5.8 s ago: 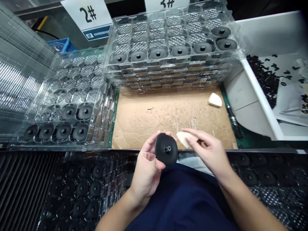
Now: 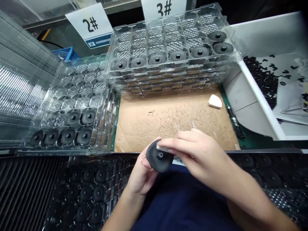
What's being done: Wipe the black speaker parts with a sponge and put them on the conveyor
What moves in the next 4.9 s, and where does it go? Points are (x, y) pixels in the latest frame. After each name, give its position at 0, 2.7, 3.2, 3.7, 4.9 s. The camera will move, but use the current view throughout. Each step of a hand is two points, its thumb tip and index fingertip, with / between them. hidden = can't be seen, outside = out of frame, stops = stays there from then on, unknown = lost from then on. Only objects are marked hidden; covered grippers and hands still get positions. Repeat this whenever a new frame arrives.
black round speaker part: (160, 156) (158, 149) (165, 153) (163, 162) (171, 163)
white triangular sponge: (164, 148) (161, 163) (173, 143) hidden (180, 127)
left hand: (153, 157)/(161, 143) (161, 153)/(160, 135) (161, 160)/(162, 136) (153, 157)/(169, 143) (178, 179)/(149, 147)
right hand: (171, 148)/(156, 149) (159, 157)/(148, 153) (181, 151)/(166, 147) (165, 145)/(150, 146) (187, 157)/(183, 151)

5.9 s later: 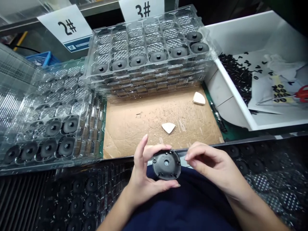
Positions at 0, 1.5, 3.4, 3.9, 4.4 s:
left hand: (177, 188)/(144, 137) (141, 126)/(139, 124) (143, 122)/(144, 116) (142, 121)/(141, 113) (142, 120)/(139, 113)
right hand: (187, 163)/(183, 164) outside unknown

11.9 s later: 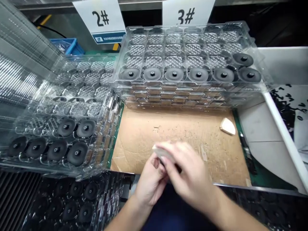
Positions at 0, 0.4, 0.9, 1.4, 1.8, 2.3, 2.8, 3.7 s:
white triangular sponge: (163, 153) (173, 187) (203, 186) (207, 191) (210, 195) (215, 201) (205, 198) (188, 192)
black round speaker part: (164, 161) (170, 169) (191, 188) (195, 225) (201, 205) (204, 214) hidden hidden
left hand: (164, 162)/(163, 144) (174, 183)/(171, 151) (190, 208)/(184, 163) (200, 219)/(197, 182) (194, 223)/(196, 175) (203, 230)/(199, 189) unknown
right hand: (174, 160)/(163, 149) (177, 183)/(163, 172) (209, 194)/(193, 184) (210, 211)/(181, 201) (194, 173)/(186, 166) (222, 204)/(194, 200) (215, 204)/(189, 195) (206, 217)/(185, 196)

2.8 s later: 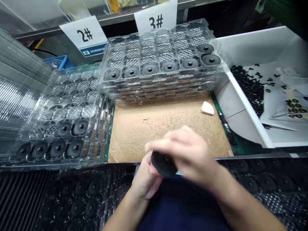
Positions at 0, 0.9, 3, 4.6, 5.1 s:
white triangular sponge: (165, 149) (151, 146) hidden (174, 140) (175, 155)
black round speaker part: hidden hidden (160, 171) (157, 161) (164, 165)
right hand: (168, 149)/(153, 150) (161, 158)/(149, 150) (166, 158)/(149, 157) (175, 143)/(167, 138) (184, 163)/(170, 154)

